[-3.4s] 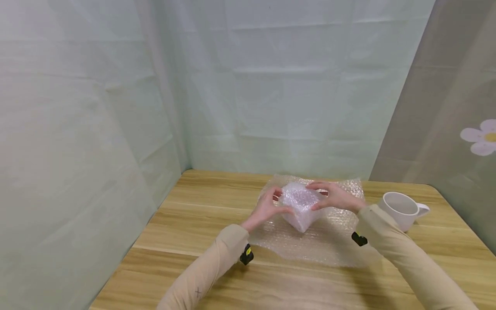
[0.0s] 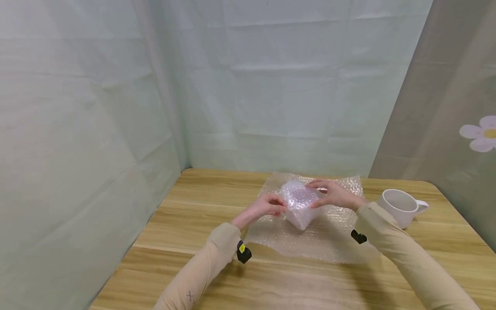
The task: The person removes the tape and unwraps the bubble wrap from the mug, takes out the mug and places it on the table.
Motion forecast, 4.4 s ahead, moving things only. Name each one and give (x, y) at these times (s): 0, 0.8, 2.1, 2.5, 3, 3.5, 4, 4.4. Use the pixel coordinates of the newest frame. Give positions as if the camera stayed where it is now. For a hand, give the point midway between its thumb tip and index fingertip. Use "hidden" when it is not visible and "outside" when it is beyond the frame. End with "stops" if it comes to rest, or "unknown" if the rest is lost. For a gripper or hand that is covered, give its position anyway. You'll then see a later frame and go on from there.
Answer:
left hand: (278, 210) (270, 198) (277, 196) (278, 196) (282, 195) stops
right hand: (300, 197) (301, 197) (300, 197) (301, 195) (305, 187) (312, 180) (318, 173) unknown

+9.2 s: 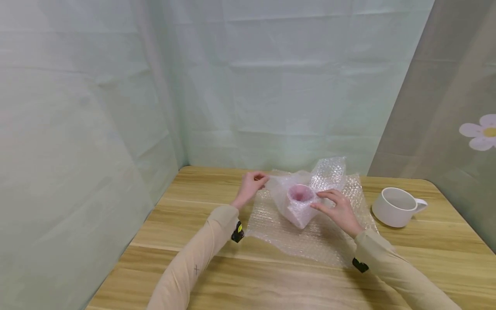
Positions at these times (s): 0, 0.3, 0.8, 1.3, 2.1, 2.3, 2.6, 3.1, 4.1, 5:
left hand: (261, 179) (258, 180) (267, 181) (259, 179) (270, 182) (276, 183) (280, 185) (286, 191) (286, 192) unknown
right hand: (306, 202) (307, 202) (307, 202) (307, 202) (306, 202) (307, 202) (306, 202) (307, 202) (303, 189) unknown

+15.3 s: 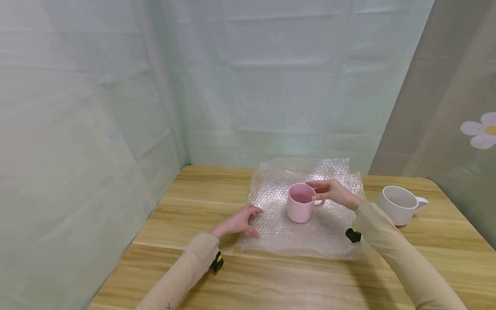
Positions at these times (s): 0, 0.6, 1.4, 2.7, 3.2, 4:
pink mug: (301, 202) (301, 202) (300, 202) (301, 202) (309, 201) (323, 202)
right hand: (302, 192) (308, 194) (308, 197) (309, 195) (318, 194) (333, 194)

